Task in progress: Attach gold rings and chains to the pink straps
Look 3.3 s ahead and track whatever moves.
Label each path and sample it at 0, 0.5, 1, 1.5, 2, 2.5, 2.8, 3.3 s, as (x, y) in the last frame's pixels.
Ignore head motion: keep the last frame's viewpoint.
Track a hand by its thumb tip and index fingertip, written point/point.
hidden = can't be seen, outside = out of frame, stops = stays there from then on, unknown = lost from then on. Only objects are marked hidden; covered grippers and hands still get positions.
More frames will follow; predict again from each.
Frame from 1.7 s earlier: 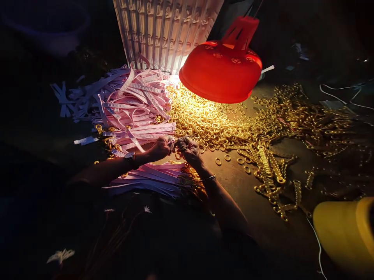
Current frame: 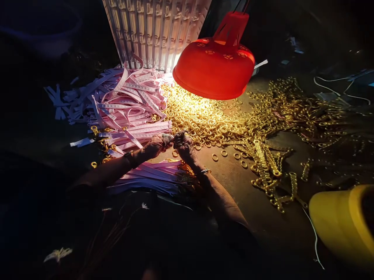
pink strap: (168, 140) (166, 139) (164, 174) (165, 165) (154, 164) (148, 166) stops
pink strap: hidden hidden hidden hidden hidden (151, 144) (157, 144) (158, 135)
left hand: (174, 140)/(170, 142) (177, 140)/(169, 146) (171, 176)/(167, 179) (173, 172)/(164, 177) (140, 154)/(132, 155) (145, 152)/(144, 149) (156, 148)/(152, 148) (156, 141)/(153, 144)
right hand: (176, 133)/(175, 141) (172, 136)/(176, 139) (165, 178)/(170, 172) (163, 175)/(169, 177) (180, 167)/(179, 165) (245, 162)/(247, 160) (266, 171)/(265, 167) unknown

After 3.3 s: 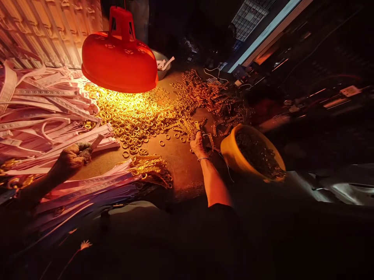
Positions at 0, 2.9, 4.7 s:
pink strap: (95, 143) (99, 135) (108, 142)
left hand: (94, 150)/(94, 155) (112, 139)/(111, 147) (117, 142)/(114, 148)

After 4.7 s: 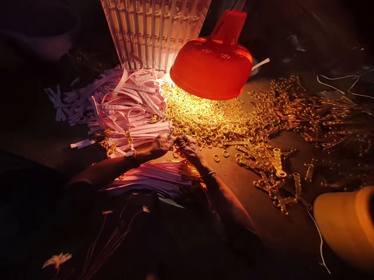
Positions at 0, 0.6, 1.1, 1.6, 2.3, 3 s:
pink strap: (169, 139) (170, 131) (175, 134) (174, 137) (176, 170) (169, 166)
gold chain: hidden (187, 126) (185, 134) (185, 135) (185, 164) (183, 157)
left hand: (177, 142)/(172, 146) (180, 129)/(177, 134) (183, 135)/(172, 138) (183, 139)/(175, 143) (181, 169)/(174, 170) (181, 161)/(172, 164)

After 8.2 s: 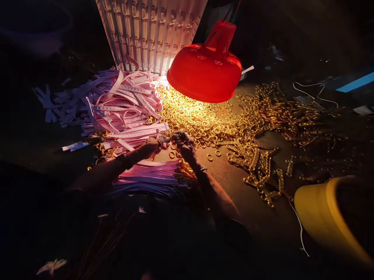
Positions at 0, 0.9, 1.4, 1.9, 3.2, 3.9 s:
pink strap: (162, 142) (168, 142) (163, 148) (162, 146) (168, 146) (168, 175)
gold chain: (176, 138) (175, 146) (174, 150) (172, 145) (177, 142) (179, 171)
left hand: (168, 144)/(165, 145) (173, 145)/(172, 143) (165, 151)/(161, 152) unknown
right hand: (174, 135)/(172, 137) (175, 147)/(174, 146) (171, 145)/(173, 153) (171, 144)/(173, 146) (175, 137)/(179, 143) (166, 179)/(171, 175)

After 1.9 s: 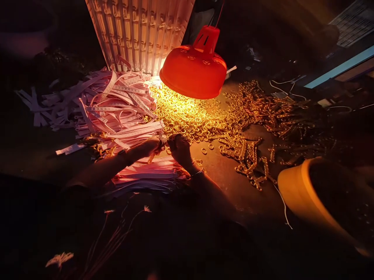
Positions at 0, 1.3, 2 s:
pink strap: (160, 143) (166, 142) (169, 169)
gold chain: (170, 141) (174, 138) (178, 164)
right hand: (168, 140)/(171, 142) (173, 133)/(176, 139) (167, 173)/(171, 170)

